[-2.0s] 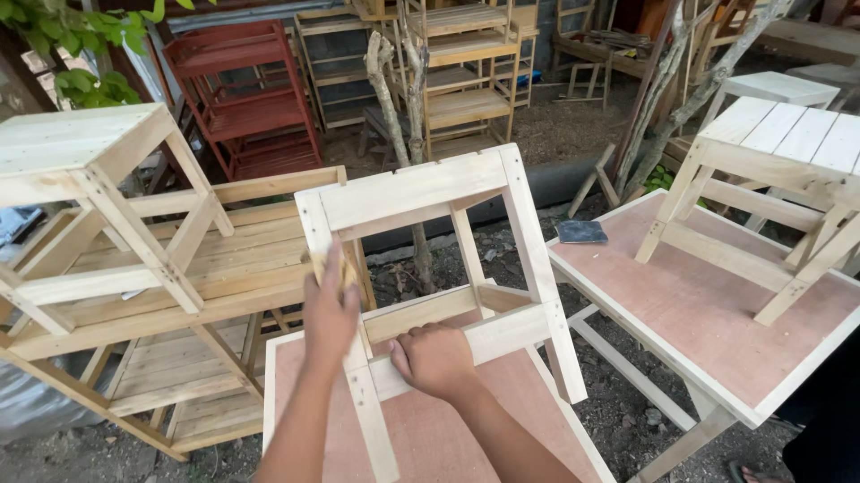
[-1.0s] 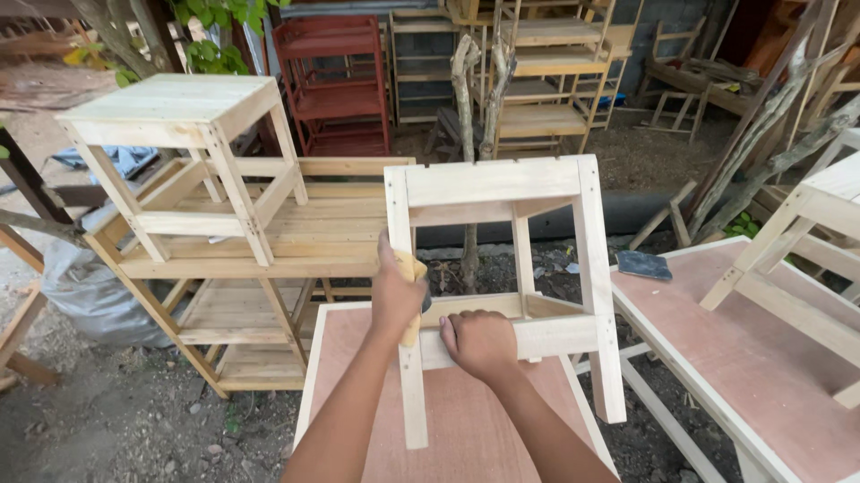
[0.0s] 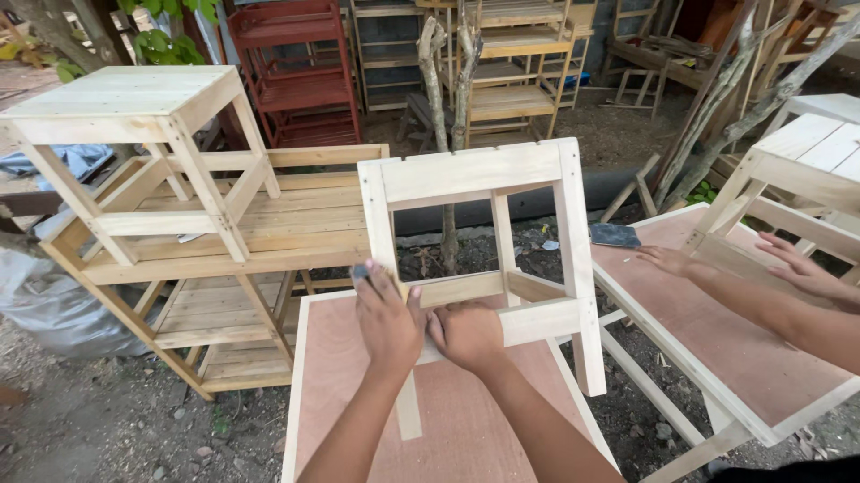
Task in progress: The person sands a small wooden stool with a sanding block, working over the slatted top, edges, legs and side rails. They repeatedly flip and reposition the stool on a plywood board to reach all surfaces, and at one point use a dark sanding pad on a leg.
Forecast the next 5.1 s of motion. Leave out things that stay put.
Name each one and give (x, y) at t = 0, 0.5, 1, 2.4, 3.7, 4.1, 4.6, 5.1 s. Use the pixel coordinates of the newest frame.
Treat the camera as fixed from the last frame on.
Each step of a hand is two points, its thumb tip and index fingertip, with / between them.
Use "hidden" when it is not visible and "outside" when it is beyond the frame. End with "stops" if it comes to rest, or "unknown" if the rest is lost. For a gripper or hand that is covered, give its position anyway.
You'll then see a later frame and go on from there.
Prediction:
small wooden stool with slatted top: (481, 252) (484, 259) (485, 257) (492, 276) (460, 282) (459, 286) (475, 294) (465, 295)
folded yellow and dark sandpaper: (376, 278) (387, 277) (387, 277) (374, 197) (420, 185) (488, 178) (372, 199) (323, 200)
left hand: (420, 285)/(369, 257) (424, 290)/(395, 249) (421, 283)/(386, 247) (459, 180)/(444, 186) (462, 197)/(458, 168) (538, 187)/(525, 160) (420, 183)/(388, 164) (353, 173)/(320, 155)
right hand: (432, 318)/(444, 323) (435, 328)/(447, 336) (436, 329)/(447, 336) (439, 354)/(451, 358) (535, 243)/(549, 178) (537, 241)/(557, 179) (541, 254)/(557, 185) (536, 251)/(553, 180)

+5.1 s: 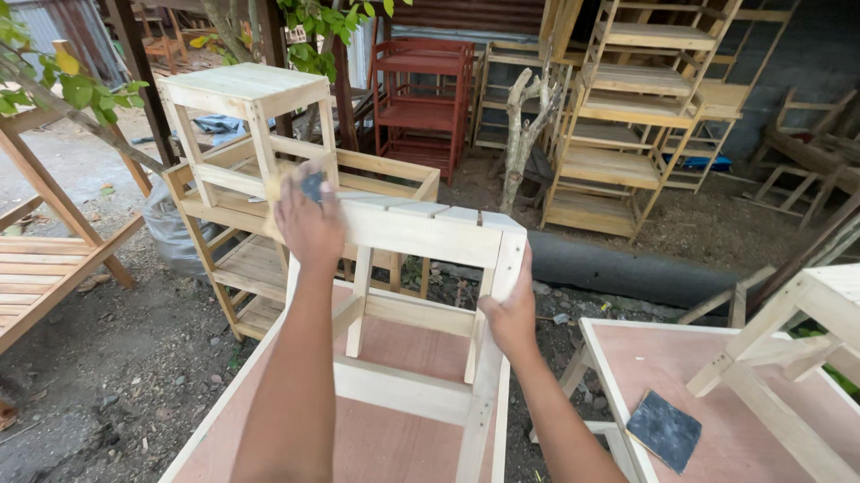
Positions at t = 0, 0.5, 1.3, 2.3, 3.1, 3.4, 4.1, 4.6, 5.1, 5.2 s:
small wooden stool with slatted top: (399, 315) (408, 313) (408, 316) (417, 318) (401, 311) (388, 314) (393, 306) (400, 282) (409, 283) (409, 281)
folded yellow and dark sandpaper: (298, 192) (340, 193) (348, 209) (439, 210) (527, 231) (486, 254) (467, 357) (465, 403) (460, 405) (439, 376)
left hand: (328, 177)/(310, 157) (386, 196)/(376, 167) (395, 204)/(378, 172) (476, 256)/(481, 212) (564, 247)/(560, 212) (542, 307)/(542, 263) (524, 405)/(515, 352) (509, 453)/(508, 400) (495, 458)/(499, 406) (466, 419)/(463, 377)
right hand: (487, 301)/(524, 238) (488, 295)/(523, 232) (487, 303)/(528, 239) (503, 309)/(544, 249) (504, 314)/(519, 272) (553, 293)/(516, 271) (559, 283)/(501, 262) (520, 284)/(505, 266) (506, 301)/(494, 305) (507, 309)/(495, 318)

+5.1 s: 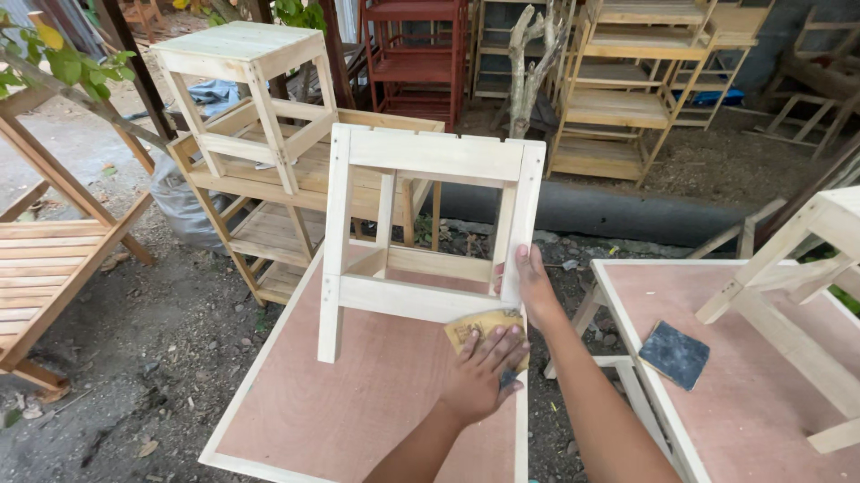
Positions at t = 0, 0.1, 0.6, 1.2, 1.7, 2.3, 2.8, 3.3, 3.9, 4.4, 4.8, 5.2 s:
small wooden stool with slatted top: (430, 235) (429, 233) (438, 229) (438, 224) (434, 231) (432, 236) (435, 235) (434, 231) (433, 233) (438, 231) (441, 233) (436, 258)
folded yellow and dark sandpaper: (486, 338) (465, 316) (441, 304) (441, 285) (458, 292) (419, 288) (459, 290) (454, 283) (464, 286) (326, 334) (334, 257) (328, 260)
left hand: (521, 379)/(521, 336) (492, 350)/(486, 315) (484, 328)/(483, 294) (465, 310)/(451, 279) (492, 320)/(492, 293) (441, 310)/(441, 291) (478, 314)/(477, 291) (485, 298)/(474, 294) (493, 315)/(489, 284) (345, 339)/(329, 313) (344, 271)/(334, 247) (341, 256)/(331, 242)
right hand: (523, 244)/(511, 249) (524, 251)/(513, 260) (509, 267)/(534, 256) (508, 261)/(533, 223) (506, 272)/(533, 229) (504, 280)/(530, 236) (506, 273)/(534, 229) (502, 273)/(532, 227) (501, 274)/(532, 226) (509, 273)/(535, 227) (509, 276)/(536, 230) (506, 304)/(534, 262)

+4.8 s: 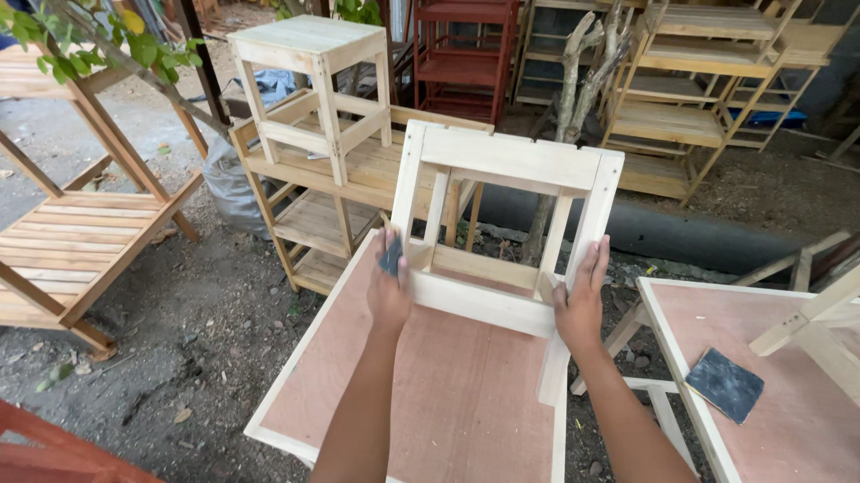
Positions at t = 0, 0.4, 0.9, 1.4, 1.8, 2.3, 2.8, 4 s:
small wooden stool with slatted top: (497, 235) (490, 259) (472, 267) (448, 281) (452, 268) (459, 266) (454, 267) (439, 273)
folded yellow and dark sandpaper: (390, 250) (383, 252) (368, 225) (323, 257) (403, 246) (348, 213) (358, 214) (501, 231)
left hand: (400, 264)/(390, 239) (397, 249)/(387, 234) (373, 216)/(364, 210) (329, 242)/(344, 235) (433, 266)/(414, 253) (382, 223)/(366, 206) (384, 227)/(362, 226) (527, 266)/(534, 244)
right hand: (564, 284)/(598, 240) (558, 312)/(594, 272) (517, 356)/(563, 325) (508, 323)/(500, 289) (517, 260)/(513, 250) (501, 254)/(503, 228) (511, 257)/(509, 231) (548, 246)/(571, 216)

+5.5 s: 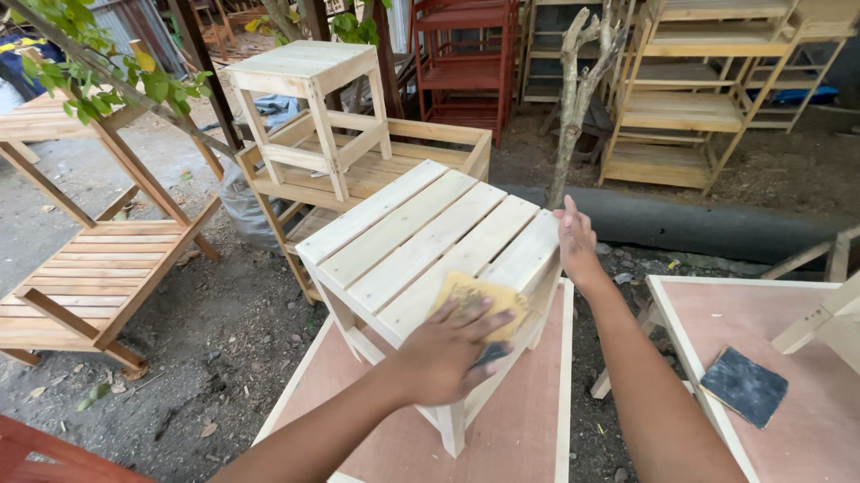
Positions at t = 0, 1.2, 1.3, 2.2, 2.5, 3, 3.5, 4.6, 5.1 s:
small wooden stool with slatted top: (433, 282) (446, 274) (450, 265) (443, 255) (439, 255) (437, 251) (438, 251) (446, 256) (475, 255)
folded yellow and dark sandpaper: (481, 311) (409, 304) (391, 281) (519, 329) (513, 325) (505, 341) (501, 342) (323, 378) (350, 339)
left hand: (494, 368)/(504, 353) (432, 331)/(429, 305) (399, 310)/(401, 287) (519, 324)/(534, 320) (514, 330)/(525, 328) (513, 332)/(522, 333) (509, 331)/(518, 336) (329, 374)/(326, 368) (374, 317)/(378, 317)
right hand: (567, 217)/(569, 198) (551, 235)/(557, 230) (550, 240)/(559, 236) (567, 303)/(543, 298) (568, 307)/(545, 295) (560, 303)/(536, 294) (557, 304)/(535, 291) (492, 307)/(489, 292) (418, 297)/(418, 297)

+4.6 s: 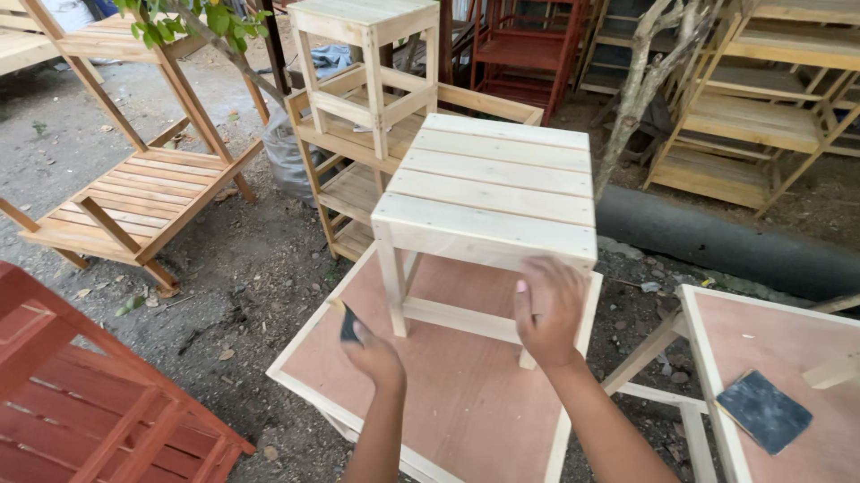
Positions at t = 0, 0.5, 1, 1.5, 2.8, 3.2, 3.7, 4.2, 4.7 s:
small wooden stool with slatted top: (486, 221) (511, 230) (519, 232) (520, 236) (512, 234) (501, 225) (478, 224) (467, 225) (468, 222)
folded yellow and dark sandpaper: (345, 322) (376, 291) (383, 260) (382, 280) (390, 325) (498, 342) (521, 296) (527, 309) (549, 351)
left hand: (352, 319)/(349, 313) (402, 274)/(405, 275) (415, 270)/(413, 271) (415, 268)/(414, 274) (416, 317)/(416, 316) (514, 341)/(512, 335) (586, 314)/(593, 286) (581, 305)/(591, 279) (558, 332)/(542, 304)
right hand: (524, 280)/(524, 265) (447, 262)/(446, 264) (452, 256)/(434, 260) (451, 259)/(432, 265) (434, 274)/(430, 273) (619, 345)/(594, 340) (629, 283)/(582, 283) (624, 281)/(567, 286) (615, 279)/(562, 286)

